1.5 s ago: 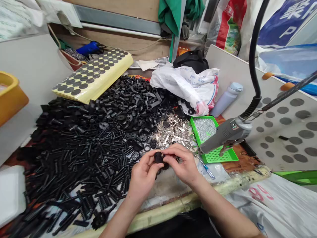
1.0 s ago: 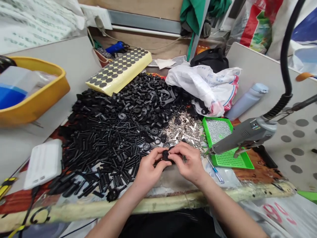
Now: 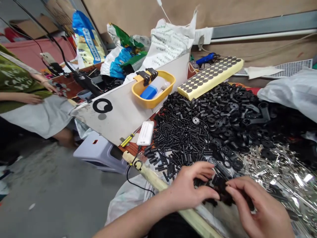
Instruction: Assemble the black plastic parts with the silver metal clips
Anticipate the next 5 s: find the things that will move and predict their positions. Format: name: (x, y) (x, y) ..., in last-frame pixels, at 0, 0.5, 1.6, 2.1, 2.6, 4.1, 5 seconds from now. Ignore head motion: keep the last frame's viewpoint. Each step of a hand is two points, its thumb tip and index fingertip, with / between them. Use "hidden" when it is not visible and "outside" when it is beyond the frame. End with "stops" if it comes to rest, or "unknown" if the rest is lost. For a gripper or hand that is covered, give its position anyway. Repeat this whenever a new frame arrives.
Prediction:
black plastic hinge assembly: (220, 186) (219, 181) (266, 189) (252, 188) (242, 187) (227, 183) (244, 185)
small black plastic tube piece: hidden hidden (229, 170) (212, 165) (176, 154) (180, 160) hidden
left hand: (221, 196)/(216, 168) (155, 149)/(156, 150) (235, 177)/(228, 168) (215, 167)/(211, 160) (175, 154)/(178, 152) (180, 162)/(178, 157) (226, 178)/(231, 182)
right hand: (233, 189)/(230, 190) (228, 185)/(226, 185) (280, 192)/(276, 197) (266, 190)/(262, 195) (253, 188)/(251, 192) (236, 183)/(234, 188) (259, 185)/(255, 190)

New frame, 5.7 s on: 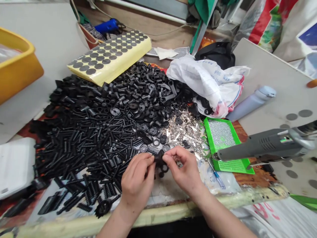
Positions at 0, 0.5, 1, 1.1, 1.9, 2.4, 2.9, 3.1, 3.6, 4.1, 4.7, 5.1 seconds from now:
black plastic hinge assembly: (159, 158) (163, 154) (169, 151) (169, 151) (166, 152) (165, 154) (164, 155) (164, 154) (164, 152) (162, 153) (161, 155) (163, 157)
left hand: (151, 161)/(156, 162) (155, 160)/(159, 161) (163, 155)/(163, 154) (164, 154)/(165, 152) (162, 156)/(163, 152) (162, 158)/(163, 155) (163, 158)/(161, 154) (164, 157)/(161, 153) (166, 159)/(160, 153) (164, 159)/(164, 147) (165, 161)/(166, 149) (166, 165)/(170, 153)
right hand: (166, 156)/(166, 161) (166, 156)/(163, 147) (172, 154)/(169, 144) (173, 153)/(169, 144) (170, 155)/(166, 146) (169, 156)/(164, 148) (168, 156)/(160, 149) (167, 159)/(161, 148) (168, 151)/(168, 153) (169, 149)/(165, 151) (165, 153)/(166, 154) (168, 154)/(168, 160)

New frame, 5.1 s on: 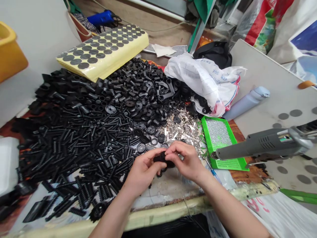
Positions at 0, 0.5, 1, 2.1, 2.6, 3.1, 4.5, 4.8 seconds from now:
left hand: (164, 165)/(168, 153) (164, 165)/(164, 154) (165, 166)/(167, 153) (165, 162)/(168, 152) (164, 159)/(167, 150) (165, 159)/(164, 155) (158, 159)/(158, 157) (160, 158)/(158, 156)
right hand: (167, 154)/(167, 160) (165, 158)/(168, 162) (169, 155)/(168, 162) (170, 155)/(169, 161) (171, 155)/(165, 153) (176, 153)/(172, 156) (159, 162)/(163, 151) (161, 166)/(165, 154)

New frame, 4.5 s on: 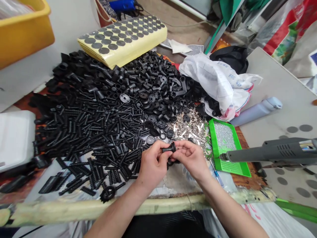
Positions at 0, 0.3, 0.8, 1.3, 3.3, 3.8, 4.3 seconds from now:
black plastic hinge assembly: (171, 147) (173, 151) (175, 147) (175, 152) (182, 139) (203, 133) (204, 131)
right hand: (171, 154)/(174, 145) (172, 158)/(176, 148) (175, 154)/(177, 145) (172, 157)/(172, 148) (187, 137)/(183, 138) (209, 133)/(211, 133) (209, 132)/(211, 132)

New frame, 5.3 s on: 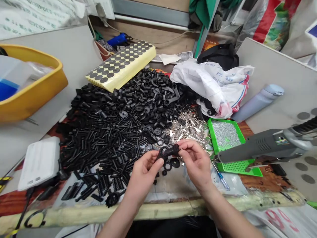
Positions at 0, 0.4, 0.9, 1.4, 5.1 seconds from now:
black plastic hinge assembly: (172, 151) (170, 155) (168, 153) (167, 152) (158, 135)
black plastic arm with round end: (162, 153) (161, 163) (161, 160) (162, 160) hidden
left hand: (162, 159)/(163, 155) (167, 162)/(162, 153) (167, 161)/(163, 150) (166, 160)/(162, 147) (171, 142)/(161, 130)
right hand: (181, 150)/(181, 150) (178, 153)/(176, 155) (175, 153)/(172, 154) (175, 152)/(170, 151) unknown

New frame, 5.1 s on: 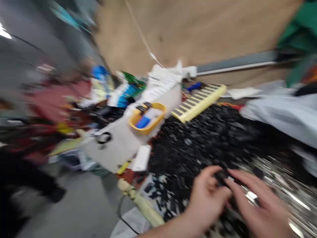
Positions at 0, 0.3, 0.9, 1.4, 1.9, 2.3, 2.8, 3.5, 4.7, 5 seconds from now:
black plastic hinge assembly: (222, 177) (223, 187) (230, 202) (228, 199) (227, 198) (228, 198) (228, 198) (226, 199) (216, 206) (217, 208)
black plastic arm with round end: hidden hidden (221, 222) (220, 214) (220, 207) (219, 202) (219, 203) (218, 206) (209, 221) (209, 222)
left hand: (240, 194)/(226, 172) (230, 198)/(222, 180) (238, 211)/(231, 195) (236, 210)/(228, 193) (231, 208)/(223, 188) (226, 207)/(223, 186) (227, 211)/(223, 187) (227, 213)/(224, 191) (218, 205)/(217, 204) (220, 207)/(218, 207)

